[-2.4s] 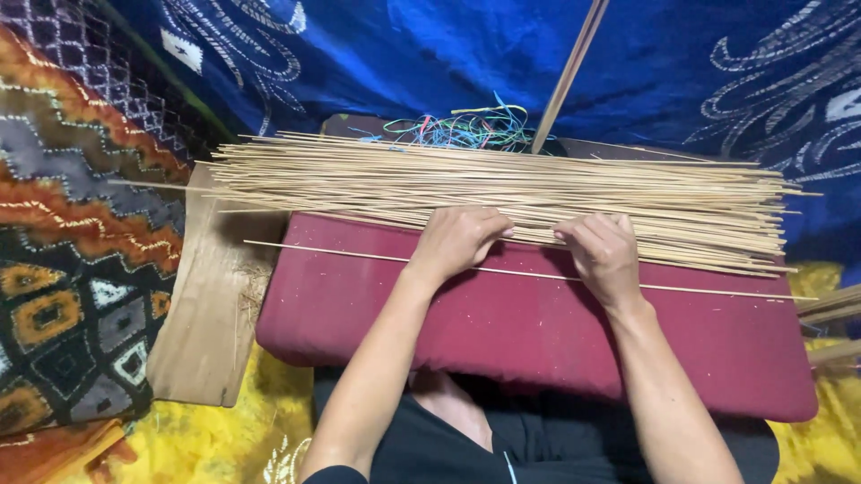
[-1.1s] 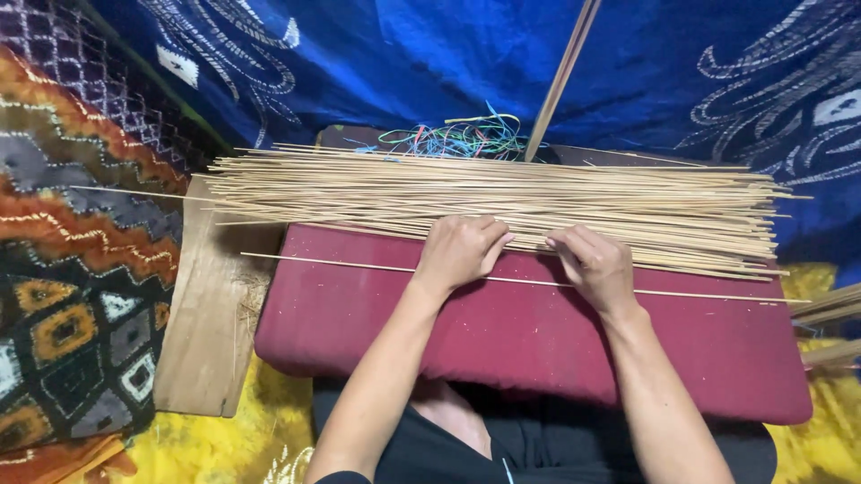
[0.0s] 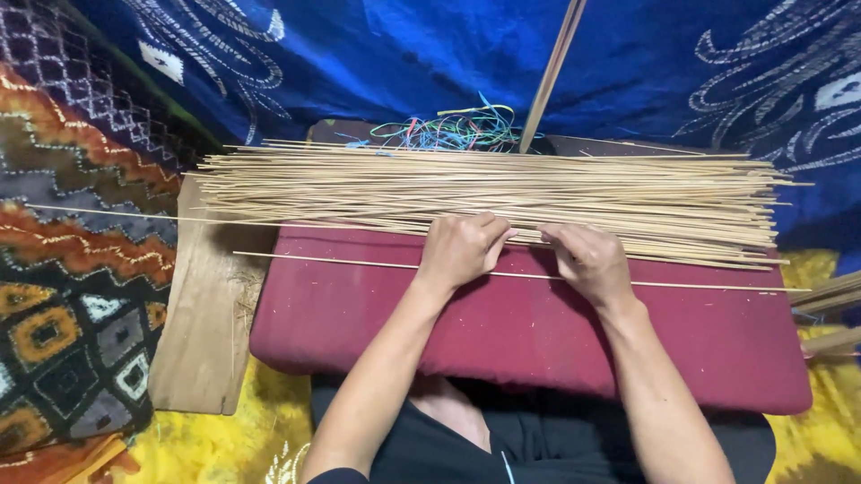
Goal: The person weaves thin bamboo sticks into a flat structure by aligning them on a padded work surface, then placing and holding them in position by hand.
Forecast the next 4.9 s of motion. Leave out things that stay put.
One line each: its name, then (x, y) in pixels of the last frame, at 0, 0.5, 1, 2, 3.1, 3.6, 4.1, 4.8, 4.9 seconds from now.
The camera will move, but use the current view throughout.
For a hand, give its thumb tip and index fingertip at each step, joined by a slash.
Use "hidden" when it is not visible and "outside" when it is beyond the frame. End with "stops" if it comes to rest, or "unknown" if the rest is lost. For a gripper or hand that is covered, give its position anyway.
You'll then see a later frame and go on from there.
thin bamboo stick: (521, 276) (521, 276) (521, 276) (521, 276) (526, 270) (525, 304) (517, 333) (511, 337) (511, 337)
thin bamboo stick: (316, 226) (356, 233) (392, 231) (516, 259) (525, 268) (526, 305) (519, 332) (511, 334) (511, 334)
left hand: (508, 233)/(502, 235) (502, 241)/(509, 238) (486, 237)/(493, 233) (467, 259)/(472, 254) (451, 270)/(460, 266) (438, 296)/(442, 293) (430, 325)/(432, 322) (501, 229)/(505, 220) (502, 230)/(504, 223)
right hand: (557, 237)/(541, 234) (567, 240)/(554, 237) (580, 237)/(573, 236) (600, 270)/(597, 268) (615, 282)/(606, 275) (605, 315)/(601, 313) (610, 345)/(604, 343) (582, 234)/(579, 227) (579, 234)/(577, 228)

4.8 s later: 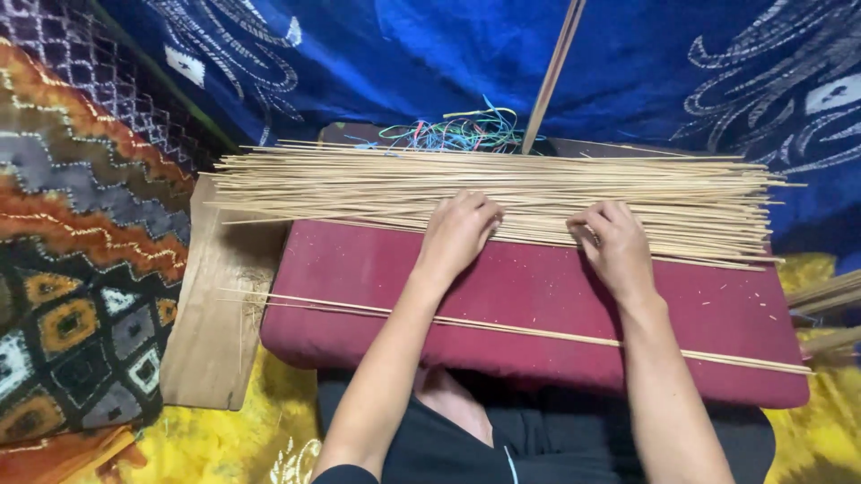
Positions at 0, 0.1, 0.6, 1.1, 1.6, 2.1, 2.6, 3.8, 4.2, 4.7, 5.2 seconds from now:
thin bamboo stick: hidden hidden hidden hidden hidden (464, 194) (387, 179) (308, 213) (323, 231) (346, 217) (338, 220)
left hand: (494, 226)/(498, 217) (495, 227)/(497, 221) (483, 205)/(486, 205) (490, 210)/(487, 205) (485, 207)/(486, 209) (455, 187)/(462, 185) (429, 183)/(435, 181) (506, 236)/(511, 236) (488, 231)/(497, 231) (487, 233)/(495, 239) (494, 240)/(499, 246)
right hand: (574, 232)/(570, 225) (570, 232)/(568, 226) (563, 230)/(562, 224) (568, 227)/(565, 219) (571, 227)/(567, 218) (603, 210)/(612, 204) (608, 209)/(611, 212) (556, 244)/(547, 242) (555, 247)/(548, 245) (567, 239)/(553, 241) (560, 243)/(547, 247)

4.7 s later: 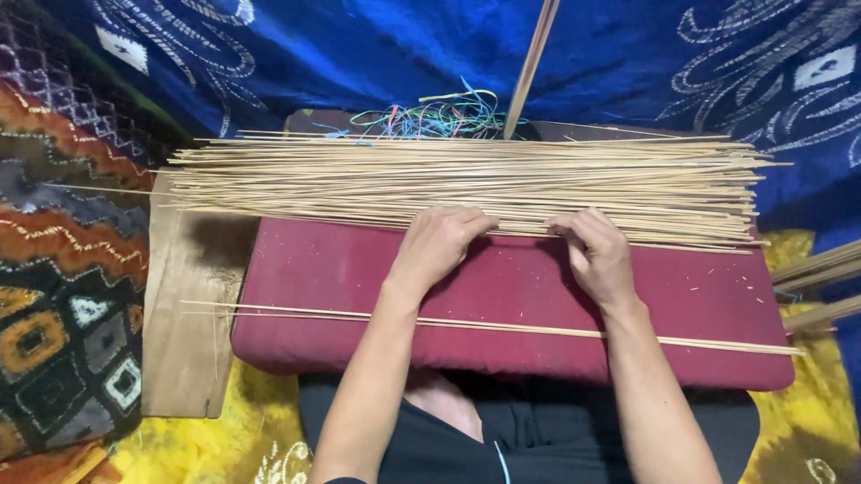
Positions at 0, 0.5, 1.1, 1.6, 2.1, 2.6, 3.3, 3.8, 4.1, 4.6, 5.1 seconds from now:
thin bamboo stick: (330, 211) (321, 214) (360, 220) (343, 225) (345, 213) (363, 217) (380, 219) (380, 214) (375, 223) (419, 219) (421, 219)
right hand: (564, 227)/(549, 230) (556, 230)/(543, 235) (554, 230)/(541, 226) (548, 234)/(536, 230) (556, 231)/(540, 231) (559, 229)/(541, 228) (557, 224)/(548, 225) (557, 229)/(543, 226) (546, 236)/(531, 228) (562, 224)/(545, 223) (547, 235)/(531, 234)

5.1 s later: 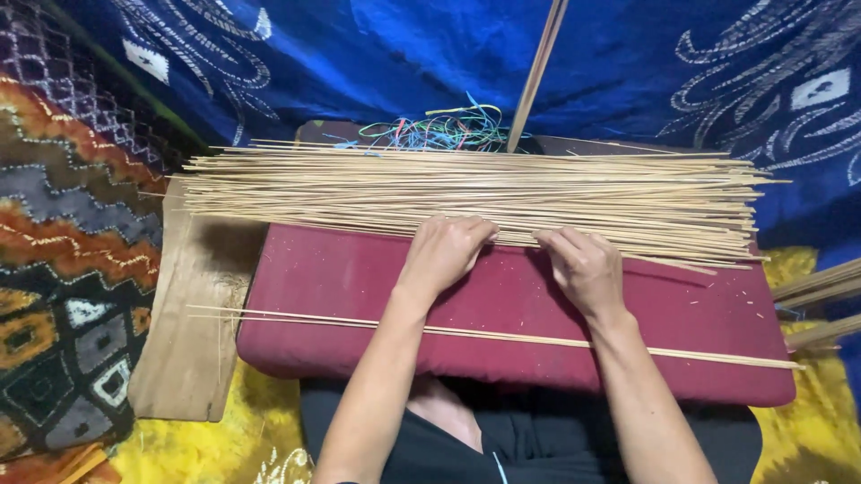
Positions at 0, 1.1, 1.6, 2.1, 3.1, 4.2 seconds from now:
thin bamboo stick: (428, 225) (473, 226) (475, 235) (494, 236) (530, 233) (569, 239)

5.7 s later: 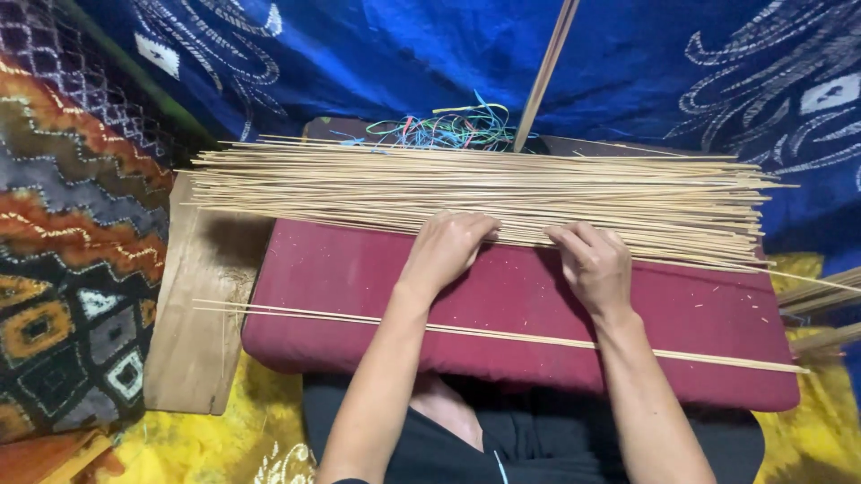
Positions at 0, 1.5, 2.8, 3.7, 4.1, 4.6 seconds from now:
thin bamboo stick: (592, 241) (601, 241) (613, 231) (618, 262) (622, 259) (632, 267)
right hand: (565, 238)/(548, 236) (536, 234)/(524, 237) (547, 228)/(535, 230) (536, 235)/(524, 235) (539, 239)/(528, 235) (536, 235)/(522, 232)

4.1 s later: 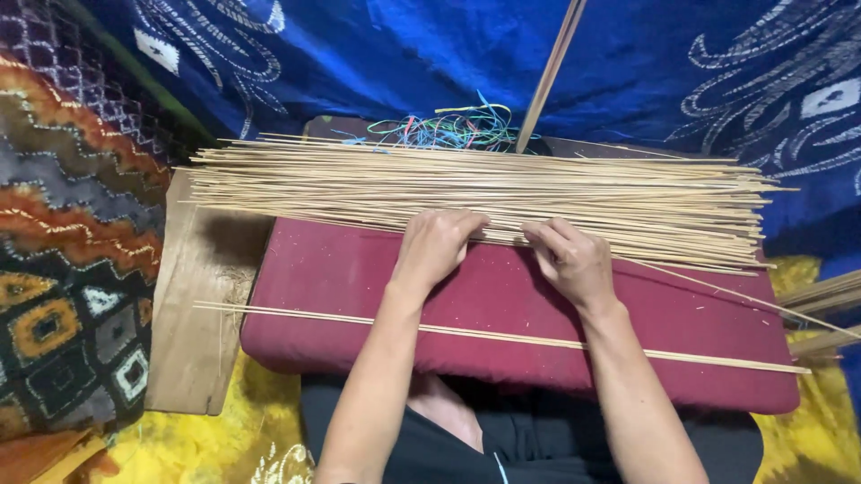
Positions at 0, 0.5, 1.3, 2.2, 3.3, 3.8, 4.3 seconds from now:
thin bamboo stick: (619, 258) (629, 267) (641, 246) (645, 274) (651, 254) (643, 276) (650, 276)

